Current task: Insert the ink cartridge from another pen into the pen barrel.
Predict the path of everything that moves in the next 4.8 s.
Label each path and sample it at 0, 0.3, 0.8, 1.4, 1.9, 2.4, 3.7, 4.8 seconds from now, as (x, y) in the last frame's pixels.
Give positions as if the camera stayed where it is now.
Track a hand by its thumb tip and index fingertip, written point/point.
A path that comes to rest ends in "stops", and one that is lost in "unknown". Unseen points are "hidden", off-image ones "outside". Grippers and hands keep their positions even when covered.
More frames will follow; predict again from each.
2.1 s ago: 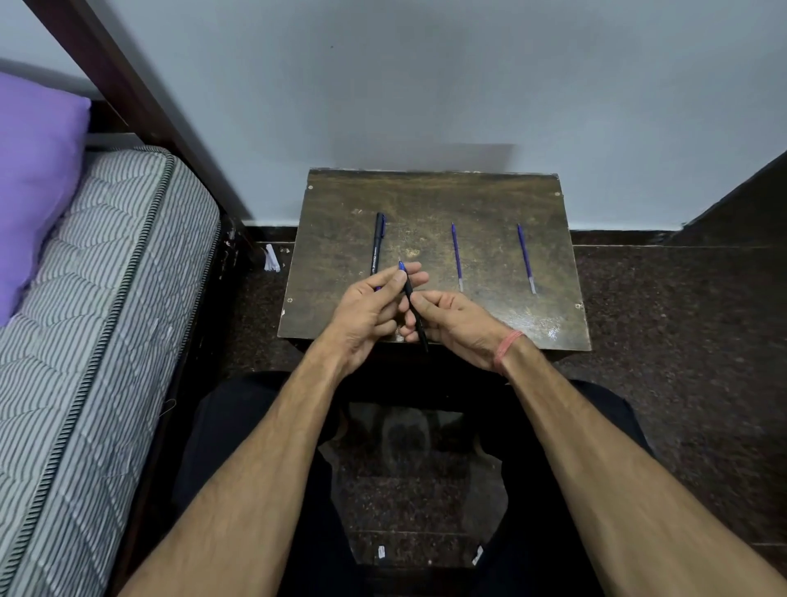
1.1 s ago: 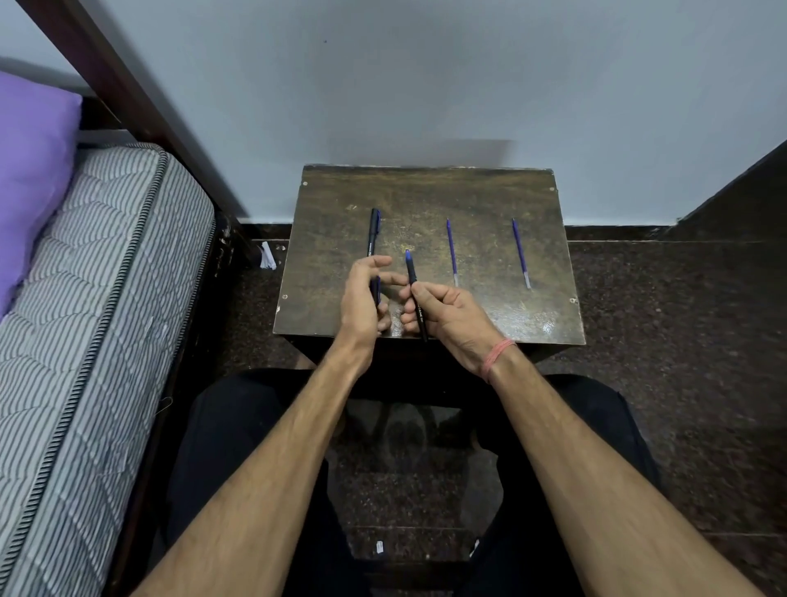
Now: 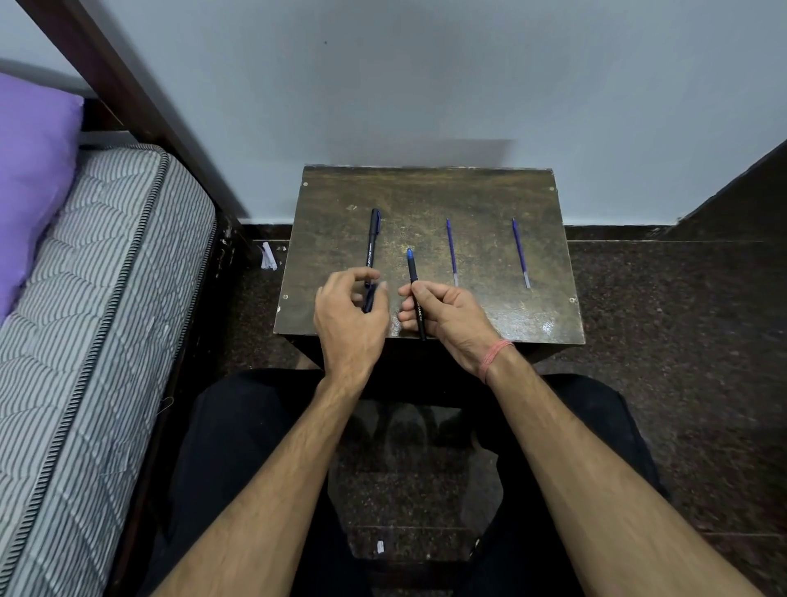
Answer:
blue-tipped pen grip section: (412, 261) (411, 262) (413, 258) (413, 258) (405, 257) (407, 264) (395, 287) (394, 297)
left hand: (384, 285)/(380, 276) (401, 256)/(416, 262) (420, 256)/(420, 268) (408, 257)/(407, 256) (415, 251)/(401, 260) (402, 246)/(409, 253) (400, 286)/(384, 285) (427, 311)/(420, 305)
right hand: (414, 289)/(398, 296) (415, 289)/(398, 297) (416, 288)/(398, 293) (415, 288)/(398, 293) (411, 289)/(407, 267) (417, 289)/(407, 276) (422, 283)/(418, 273) (417, 275)/(415, 277)

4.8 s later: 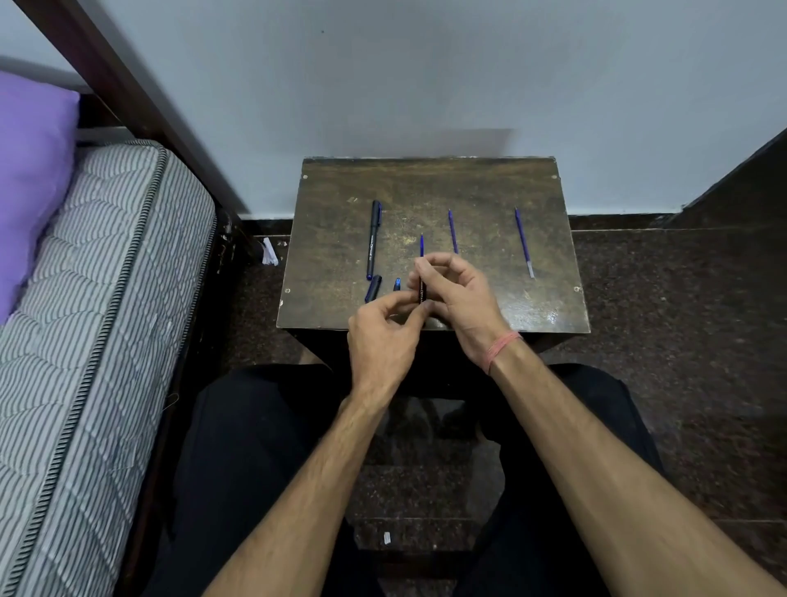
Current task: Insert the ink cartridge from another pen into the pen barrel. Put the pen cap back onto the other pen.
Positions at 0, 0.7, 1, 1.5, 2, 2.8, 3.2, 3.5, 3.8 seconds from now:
black pen barrel: (423, 291) (444, 293) (445, 295) (442, 292) (443, 294) (438, 290) (440, 294) stops
blue ink cartridge: (422, 249) (533, 225) (542, 244) (538, 240) (533, 249) stops
blue ink cartridge: (453, 236) (453, 236) (453, 236) (453, 236) (454, 240) (456, 275) (447, 225) (452, 228) (456, 227)
left hand: (431, 302)/(423, 296) (448, 308)/(438, 300) (449, 310)/(439, 304) (447, 308)/(437, 303) (448, 309)/(437, 305) stops
right hand: (420, 266)/(418, 268) (530, 206)/(527, 208) (530, 227)/(536, 225) (526, 224)/(536, 222) (457, 233)/(466, 233) (457, 289)/(462, 305) (450, 242)/(448, 245) (450, 252)/(442, 243) (450, 255)/(444, 247)

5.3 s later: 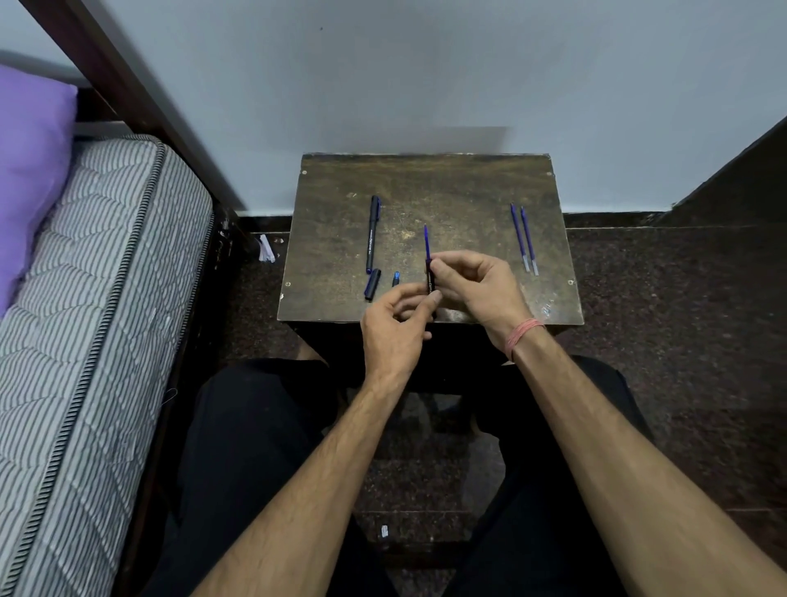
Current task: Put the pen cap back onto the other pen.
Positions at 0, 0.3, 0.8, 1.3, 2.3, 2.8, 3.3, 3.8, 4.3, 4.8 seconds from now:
black pen barrel: (429, 281) (431, 280) (432, 293) (434, 295) (432, 299) (439, 297) stops
blue-tipped pen grip section: (396, 279) (396, 279) (399, 282) (397, 238) (410, 230) (426, 250) (427, 255) stops
blue ink cartridge: (427, 243) (436, 242) (439, 248) (433, 253) (426, 260) hidden hidden hidden hidden hidden
left hand: (433, 295)/(429, 290) (431, 295)/(420, 285) (409, 278)/(392, 277) (394, 236)/(398, 243) (405, 226)/(407, 235) (424, 242)/(424, 247) (436, 247)/(430, 256) (437, 255)/(432, 250) (431, 256)/(427, 244) (427, 255)/(422, 244)
right hand: (432, 268)/(429, 265) (432, 277)/(428, 271) (435, 285)/(430, 276) (435, 288)/(428, 277) (433, 295)/(426, 286) (435, 288)/(429, 283) (438, 289)/(431, 285) stops

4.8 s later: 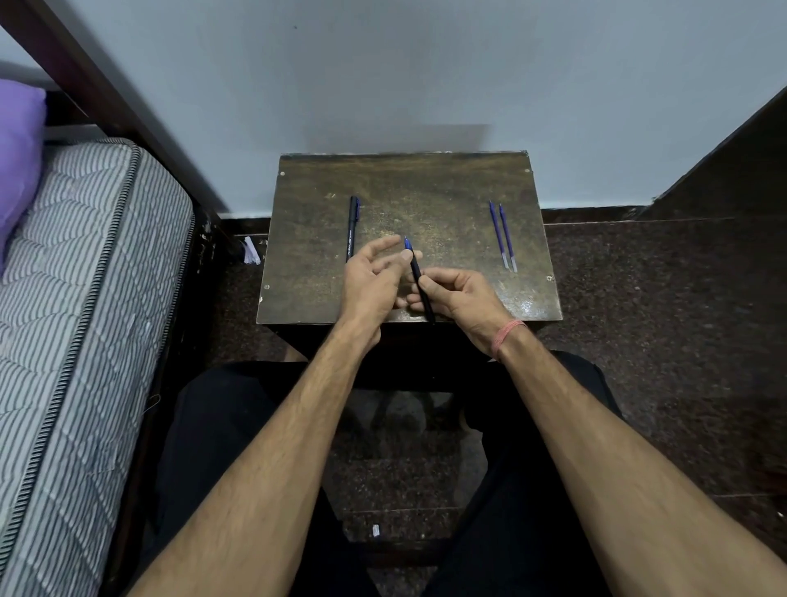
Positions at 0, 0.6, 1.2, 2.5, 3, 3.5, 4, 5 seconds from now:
black pen barrel: (424, 297) (431, 297) (425, 299) (418, 302) (420, 301) (421, 302) (401, 277) (384, 256)
dark blue pen cap: hidden hidden (354, 281) (367, 250) (392, 260) (403, 256) (400, 229) (379, 216)
blue-tipped pen grip section: (411, 254) (416, 254) (404, 257) (392, 267) hidden hidden hidden hidden
capped black and blue pen: (352, 230) (352, 230) (352, 230) (352, 230) (352, 230) (352, 230) (353, 212) (364, 225)
left hand: (405, 255)/(401, 244) (418, 257)/(422, 253) (376, 280)/(346, 286) (364, 250)/(371, 252) (388, 261)/(385, 259) (398, 262)/(405, 259) (364, 226)/(358, 226) (368, 243)/(365, 236)
right hand: (421, 284)/(411, 281) (425, 285)/(412, 285) (418, 289)/(409, 287) (410, 300)/(408, 292) (413, 295)/(411, 290) (415, 293)/(409, 287) (398, 264)/(402, 262) (374, 243)/(386, 241)

